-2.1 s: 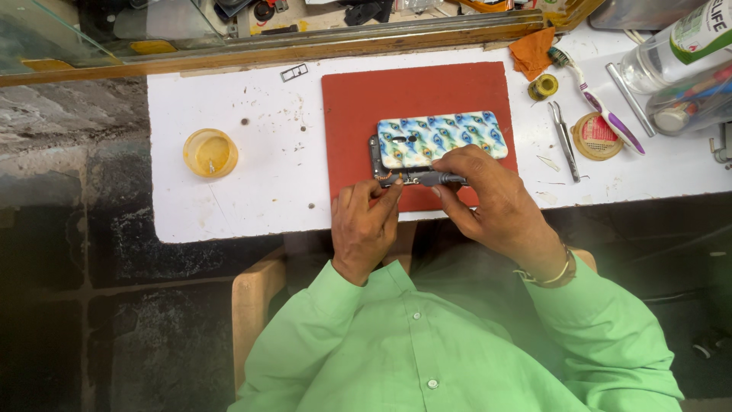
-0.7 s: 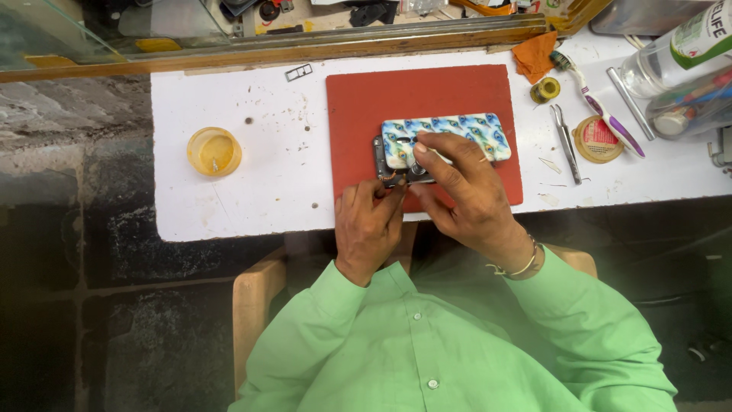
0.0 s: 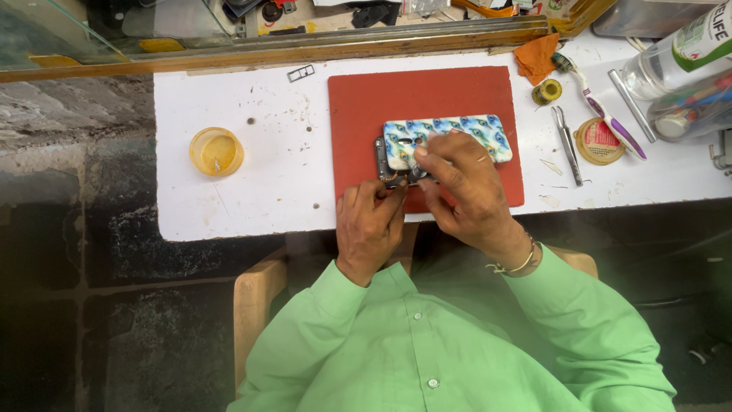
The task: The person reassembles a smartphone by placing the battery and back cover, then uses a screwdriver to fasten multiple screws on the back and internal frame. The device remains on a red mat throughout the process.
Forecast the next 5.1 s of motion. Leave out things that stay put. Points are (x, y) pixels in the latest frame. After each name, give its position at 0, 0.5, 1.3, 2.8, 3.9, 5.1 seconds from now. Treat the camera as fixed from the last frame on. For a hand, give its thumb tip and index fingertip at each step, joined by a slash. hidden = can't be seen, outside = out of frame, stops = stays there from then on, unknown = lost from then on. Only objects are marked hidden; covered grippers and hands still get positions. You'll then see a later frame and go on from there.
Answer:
gray precision screwdriver: (417, 171) (418, 173) (417, 170) (498, 166) (485, 172) (456, 177)
left hand: (401, 201)/(407, 180) (400, 200)/(406, 180) (401, 200)/(405, 183) (304, 162)/(299, 164) (348, 183)/(337, 181) (393, 184)/(376, 185)
right hand: (419, 186)/(420, 152) (420, 182)/(417, 155) (410, 181)/(417, 150) (483, 176)/(547, 146) (474, 181)/(537, 140) (441, 185)/(513, 166)

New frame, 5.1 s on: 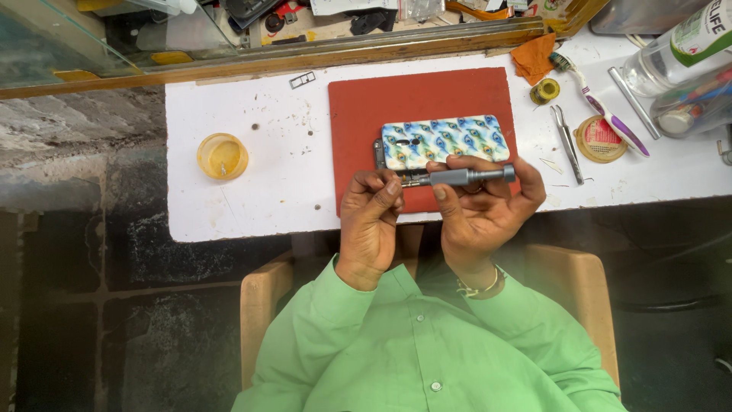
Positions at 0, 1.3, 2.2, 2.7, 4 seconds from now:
gray precision screwdriver: (455, 177) (507, 166) (477, 118) (444, 110) (399, 116)
blue and white patterned phone back cover: (445, 142) (445, 142) (450, 147) (465, 159) (467, 153)
left hand: (393, 186)/(377, 187) (381, 157)/(380, 143) (384, 161)/(394, 145) (386, 181)/(405, 166) (401, 198)/(404, 158)
right hand: (440, 186)/(510, 165) (488, 170)/(566, 156) (461, 128)/(529, 91) (429, 123)/(479, 77) (392, 132)/(412, 83)

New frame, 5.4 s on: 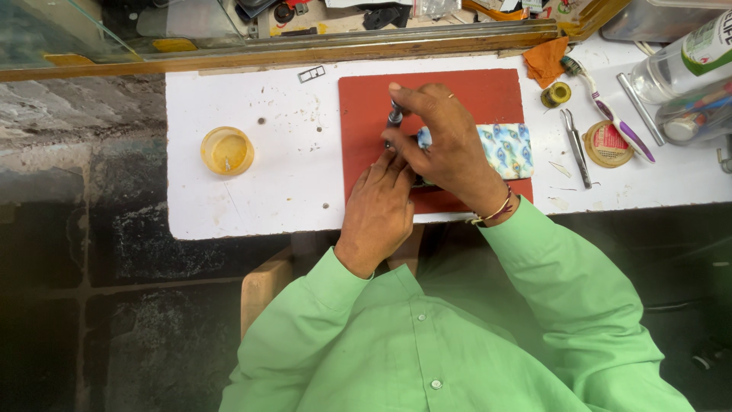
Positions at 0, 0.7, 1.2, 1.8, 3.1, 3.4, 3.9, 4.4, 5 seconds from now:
right hand: (390, 134)/(392, 87) (386, 132)/(392, 85) (386, 134)/(397, 87) (380, 138)/(390, 95) (387, 131)/(396, 98) (394, 126)/(393, 92) (386, 130)/(386, 80) (389, 126)/(384, 85) (386, 130)/(377, 91)

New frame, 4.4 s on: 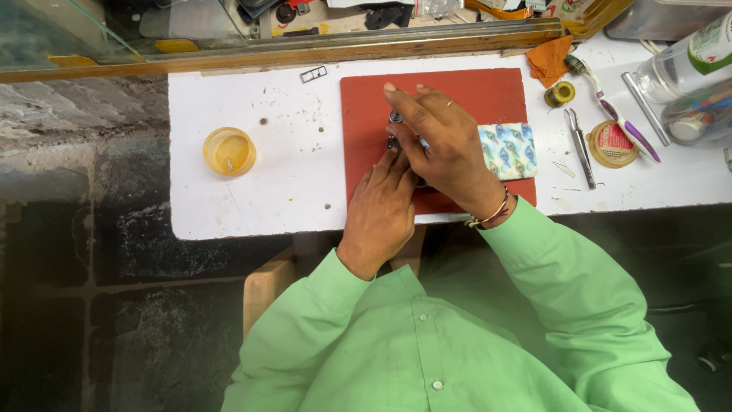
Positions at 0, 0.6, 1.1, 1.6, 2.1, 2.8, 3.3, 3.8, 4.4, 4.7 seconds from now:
gray precision screwdriver: (395, 119) (390, 124) (404, 115) (561, 147) (574, 172) (474, 200) (457, 204) (452, 210) (443, 185) (430, 182)
left hand: (405, 196)/(414, 165) (405, 194)/(411, 162) (400, 199)/(413, 159) (295, 154)/(289, 144) (299, 149)/(290, 153) (396, 224)/(380, 219) (398, 223)/(381, 221) (391, 214)/(375, 213) (345, 196)/(336, 194) (353, 196)/(345, 195)
right hand: (392, 125)/(387, 84) (389, 129)/(380, 90) (400, 123)/(410, 78) (570, 145)/(626, 119) (584, 171)/(636, 147) (482, 205)/(528, 165) (461, 212)/(507, 180) (454, 221)/(498, 201) (441, 196)/(475, 167) (424, 190)/(441, 162)

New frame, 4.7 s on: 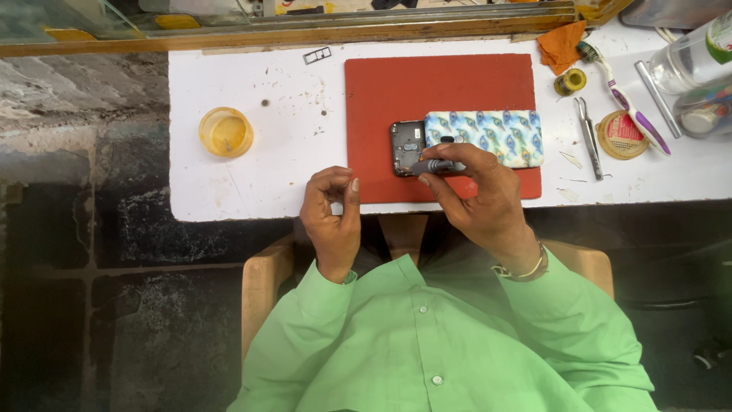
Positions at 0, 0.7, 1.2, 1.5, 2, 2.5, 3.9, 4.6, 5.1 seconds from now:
gray precision screwdriver: (432, 167) (408, 158) (406, 155) (406, 154) (406, 154) (401, 157) (420, 139) stops
left hand: (354, 181)/(346, 180) (356, 182)/(349, 179) (357, 182)/(349, 179) (357, 182)/(350, 178) (358, 182)/(349, 179) (357, 182)/(349, 178) (331, 158)/(320, 155) (353, 158)/(345, 159) (392, 159)/(382, 162)
right hand: (427, 175)/(444, 146) (408, 175)/(408, 137) (404, 170)/(399, 132) (403, 171)/(399, 135) (402, 171)/(402, 133) (398, 169)/(397, 133) (415, 150)/(422, 108) stops

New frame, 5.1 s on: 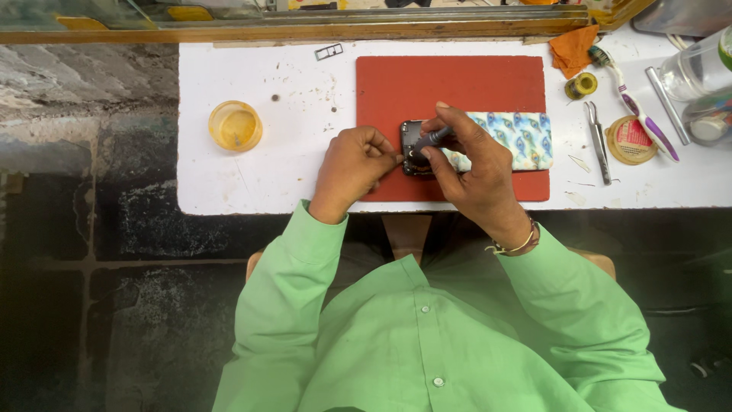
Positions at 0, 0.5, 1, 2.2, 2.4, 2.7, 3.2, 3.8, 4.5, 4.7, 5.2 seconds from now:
gray precision screwdriver: (432, 138) (412, 134) (410, 134) (410, 139) (411, 137) (409, 137) (408, 135) (488, 147) (547, 185) (549, 186) (488, 203)
left hand: (399, 158)/(389, 160) (388, 157)/(380, 157) (386, 157)/(379, 158) (386, 158)/(380, 160) (386, 158)/(380, 160) (389, 162)/(381, 163) (382, 162)/(375, 159) (334, 132)/(324, 130) (314, 127)/(305, 127) (313, 131)/(300, 130) (413, 211)/(396, 202)
right hand: (427, 149)/(439, 105) (410, 159)/(407, 103) (409, 154)/(404, 101) (409, 152)/(399, 106) (407, 153)/(400, 106) (409, 151)/(396, 105) (410, 154)/(401, 106) (479, 159)/(522, 118) (541, 191)/(602, 164) (543, 192)/(607, 165) (488, 214)/(546, 179)

